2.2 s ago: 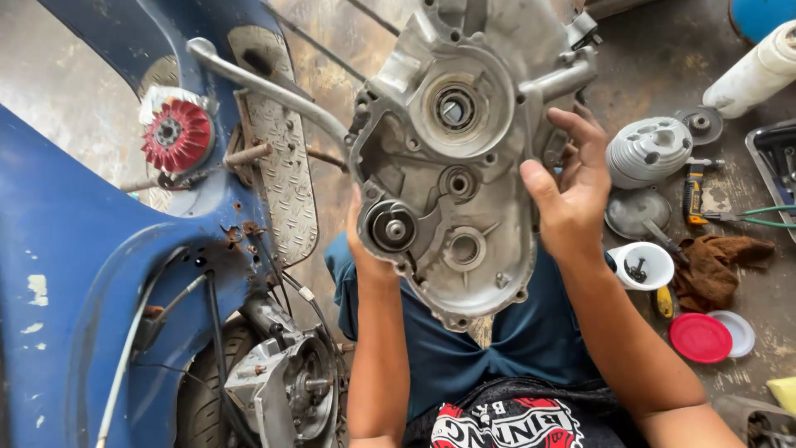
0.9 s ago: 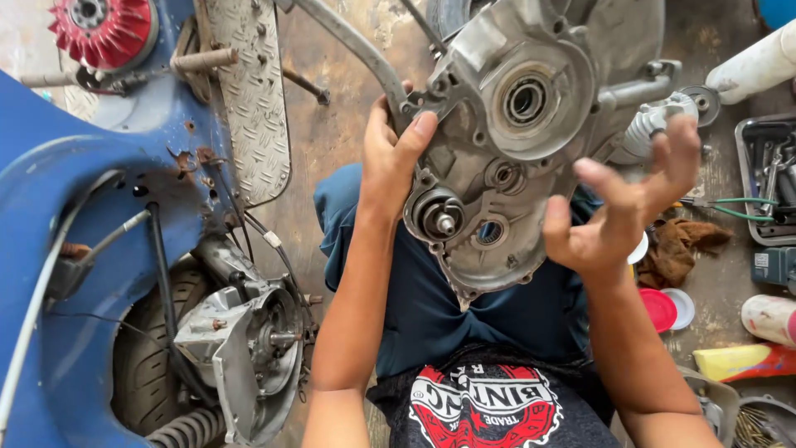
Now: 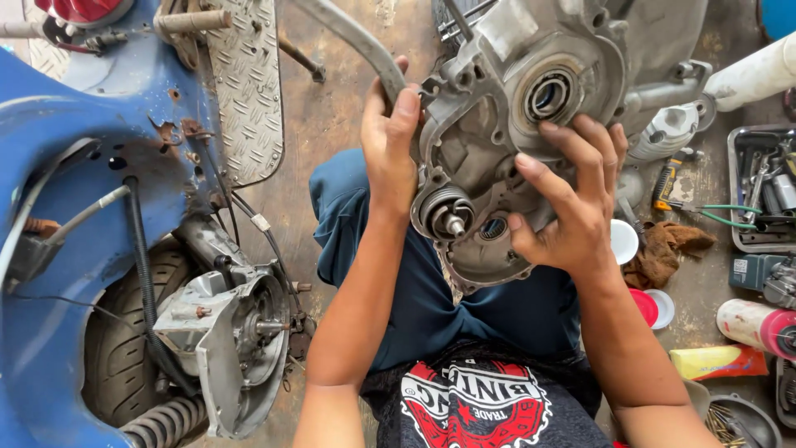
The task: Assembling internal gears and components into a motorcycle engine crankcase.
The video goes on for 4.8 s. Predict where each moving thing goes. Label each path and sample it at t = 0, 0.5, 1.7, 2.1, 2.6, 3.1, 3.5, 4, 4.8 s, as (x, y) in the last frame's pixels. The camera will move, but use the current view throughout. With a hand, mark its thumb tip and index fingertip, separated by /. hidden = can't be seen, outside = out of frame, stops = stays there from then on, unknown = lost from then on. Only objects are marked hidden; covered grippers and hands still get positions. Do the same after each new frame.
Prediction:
aluminium crankcase half with kick-start lever: (532, 143) (523, 142) (524, 148) (525, 145) (519, 145) (521, 146) (528, 152) (517, 151) (517, 150)
small metal coil spring: (519, 170) (519, 170) (513, 173) (517, 172) (521, 172) (520, 173) (527, 180) stops
left hand: (408, 99)/(405, 63) (420, 99)/(424, 76) (416, 109)/(410, 79) (408, 113)/(396, 80) (397, 107)/(396, 78) (407, 109)/(404, 77) (422, 122)/(407, 78) (412, 109)/(411, 77) (415, 110)/(417, 79)
right hand: (501, 211)/(515, 159) (513, 194)/(520, 165) (502, 185)/(517, 183) (510, 187)/(519, 173) (524, 195)/(528, 176) (522, 193)/(532, 186) (525, 189)/(535, 177) (527, 207)/(539, 191) (521, 201)/(533, 188)

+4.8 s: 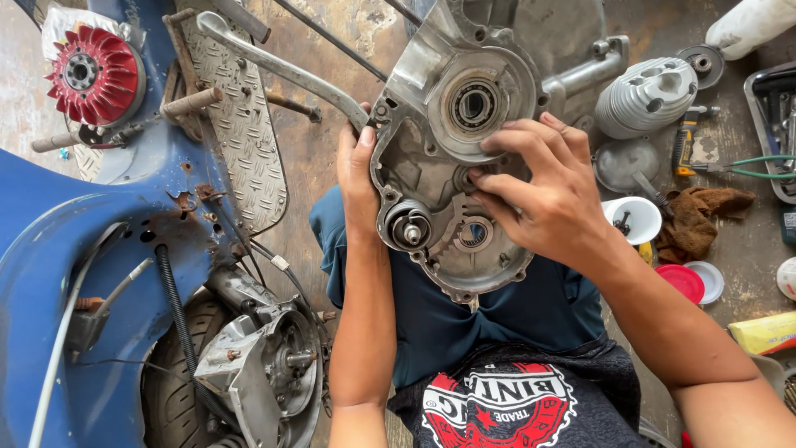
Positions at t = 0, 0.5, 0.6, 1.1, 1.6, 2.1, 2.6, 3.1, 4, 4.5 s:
aluminium crankcase half with kick-start lever: (471, 149) (472, 151) (472, 155) (472, 155) (472, 153) (469, 151) (472, 152) (470, 158) (485, 158) (486, 164)
small metal coil spring: (466, 178) (464, 181) (466, 183) (466, 181) (466, 181) (462, 180) (464, 182) (467, 191) (488, 193) (485, 195)
left hand: (366, 134)/(371, 106) (367, 145)/(362, 105) (367, 142)/(365, 107) (368, 141)/(369, 105) (367, 140)/(370, 106) (364, 140)/(363, 104) (366, 142)/(366, 106) (365, 142)/(370, 113) (400, 172)/(377, 127) (396, 189)/(379, 146)
right hand: (472, 195)/(478, 181) (472, 193)/(481, 185) (476, 201)/(480, 184) (472, 180)/(481, 189) (481, 186)/(486, 184) (473, 192)/(474, 182) (476, 193)/(486, 184) (487, 212)/(475, 192) (508, 211)/(493, 190) (496, 210)/(504, 199)

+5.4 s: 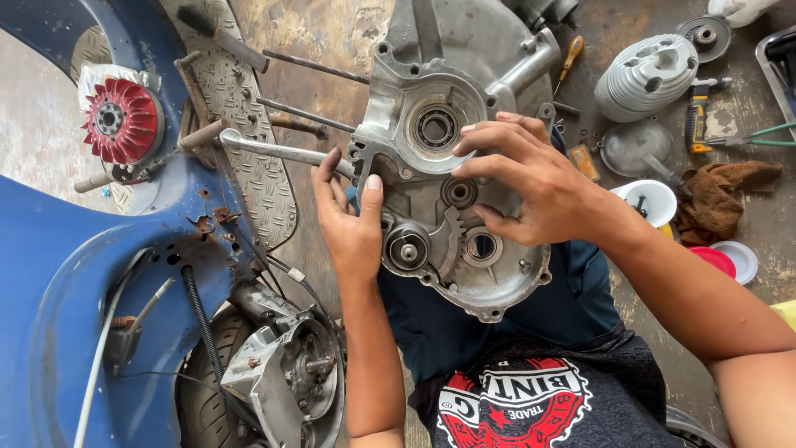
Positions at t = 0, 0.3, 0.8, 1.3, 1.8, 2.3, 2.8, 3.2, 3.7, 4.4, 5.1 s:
aluminium crankcase half with kick-start lever: (455, 162) (455, 162) (453, 161) (453, 163) (452, 166) (447, 166) (445, 165) (441, 169) (446, 177) stops
small metal coil spring: (459, 192) (459, 192) (455, 191) (457, 194) (456, 197) (452, 196) (449, 195) (454, 194) (440, 206) (445, 241) (450, 251)
left hand: (373, 186)/(340, 151) (351, 179)/(328, 156) (427, 239)/(437, 203) (466, 256)/(450, 193) (468, 257)/(449, 195) (458, 254)/(440, 221) (456, 249)/(435, 221) (444, 249)/(422, 182) (439, 228)/(427, 198) (436, 245)/(437, 245) (442, 263)/(443, 259)
right hand: (482, 210)/(460, 178) (489, 205)/(464, 178) (480, 200)/(458, 184) (478, 205)/(463, 190) (473, 210)/(467, 192) (477, 206)/(462, 194) (465, 202)/(458, 192) (476, 208)/(474, 199) (455, 195)/(442, 193) (448, 242)/(461, 233) (469, 267)/(460, 248)

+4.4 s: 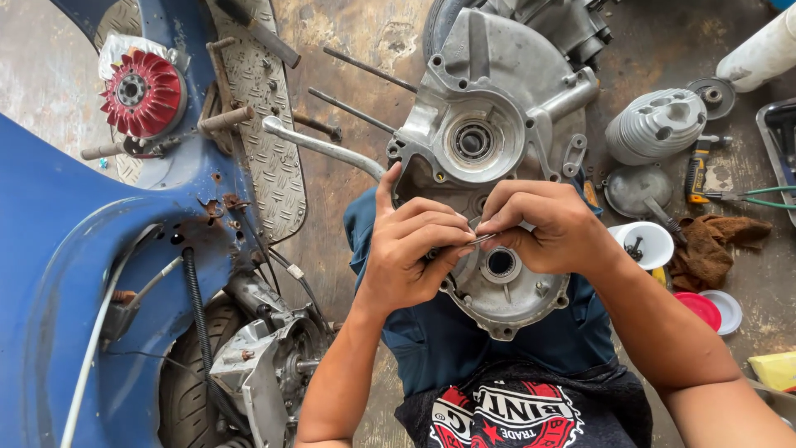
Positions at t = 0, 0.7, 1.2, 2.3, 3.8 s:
small metal coil spring: (479, 238) (484, 248) (488, 259) (487, 237) (498, 205)
left hand: (471, 241)/(471, 241) (478, 257)/(476, 255) (478, 266)/(481, 266) (484, 273)/(474, 229) (492, 212)/(485, 205)
right hand: (482, 239)/(493, 233) (502, 265)/(492, 247) (505, 266)/(502, 265) (502, 252)/(499, 221) (498, 217)/(508, 200)

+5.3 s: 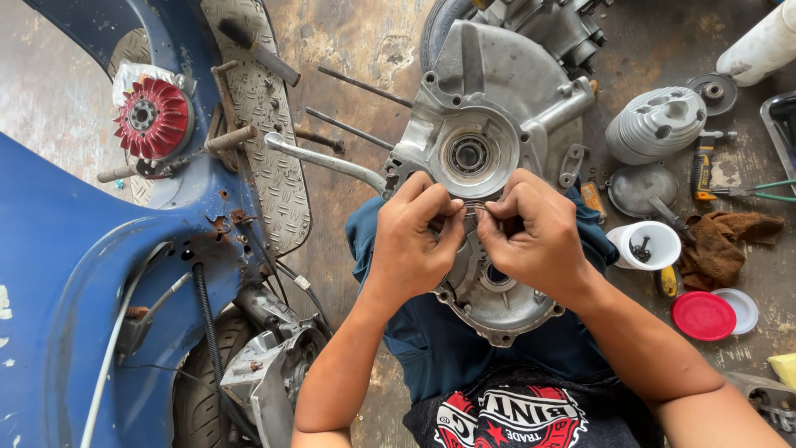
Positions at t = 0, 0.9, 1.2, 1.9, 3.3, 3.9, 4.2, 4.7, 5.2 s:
small metal coil spring: (471, 209) (474, 207) (482, 199) (489, 204) (476, 212) stops
left hand: (460, 205)/(454, 218) (461, 204)/(452, 217) (469, 210)/(463, 189) (480, 219)/(479, 179) (433, 202)/(442, 180) (476, 257)/(460, 190) (477, 264)/(457, 194) (479, 269)/(461, 199) (482, 268)/(459, 207)
right hand: (477, 203)/(499, 218) (483, 200)/(496, 218) (494, 211)/(502, 191) (500, 224)/(484, 211) (486, 225)/(492, 226) (484, 230)/(485, 205) (489, 229)/(490, 218) (488, 231)/(494, 232) (503, 223)/(493, 221)

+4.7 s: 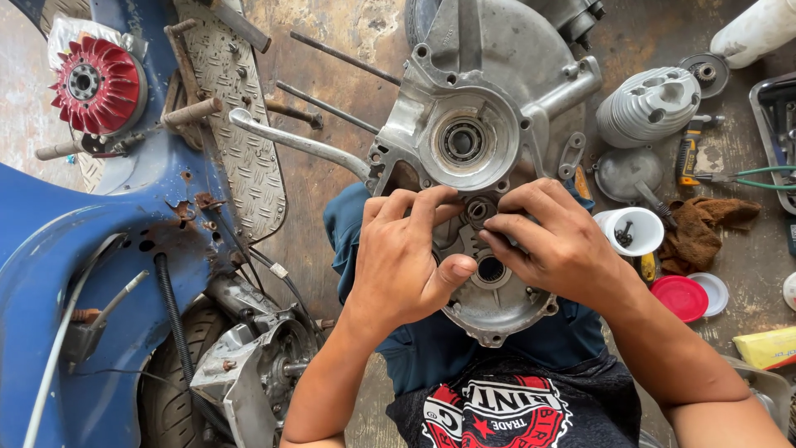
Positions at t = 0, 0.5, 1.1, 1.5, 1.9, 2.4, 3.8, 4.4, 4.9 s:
left hand: (479, 276)/(455, 191) (482, 274)/(454, 200) (482, 264)/(452, 199) (486, 264)/(453, 200) (492, 263)/(453, 204) (472, 269)/(437, 205) (480, 284)/(451, 215) (477, 285)/(450, 210) (475, 282)/(450, 206)
right hand: (484, 225)/(490, 226) (501, 218)/(490, 215) (513, 217)/(486, 196) (508, 210)/(490, 195) (514, 232)/(494, 209) (506, 242)/(497, 213) (490, 232)/(485, 217) (514, 248)/(503, 221) (511, 239)/(513, 218)

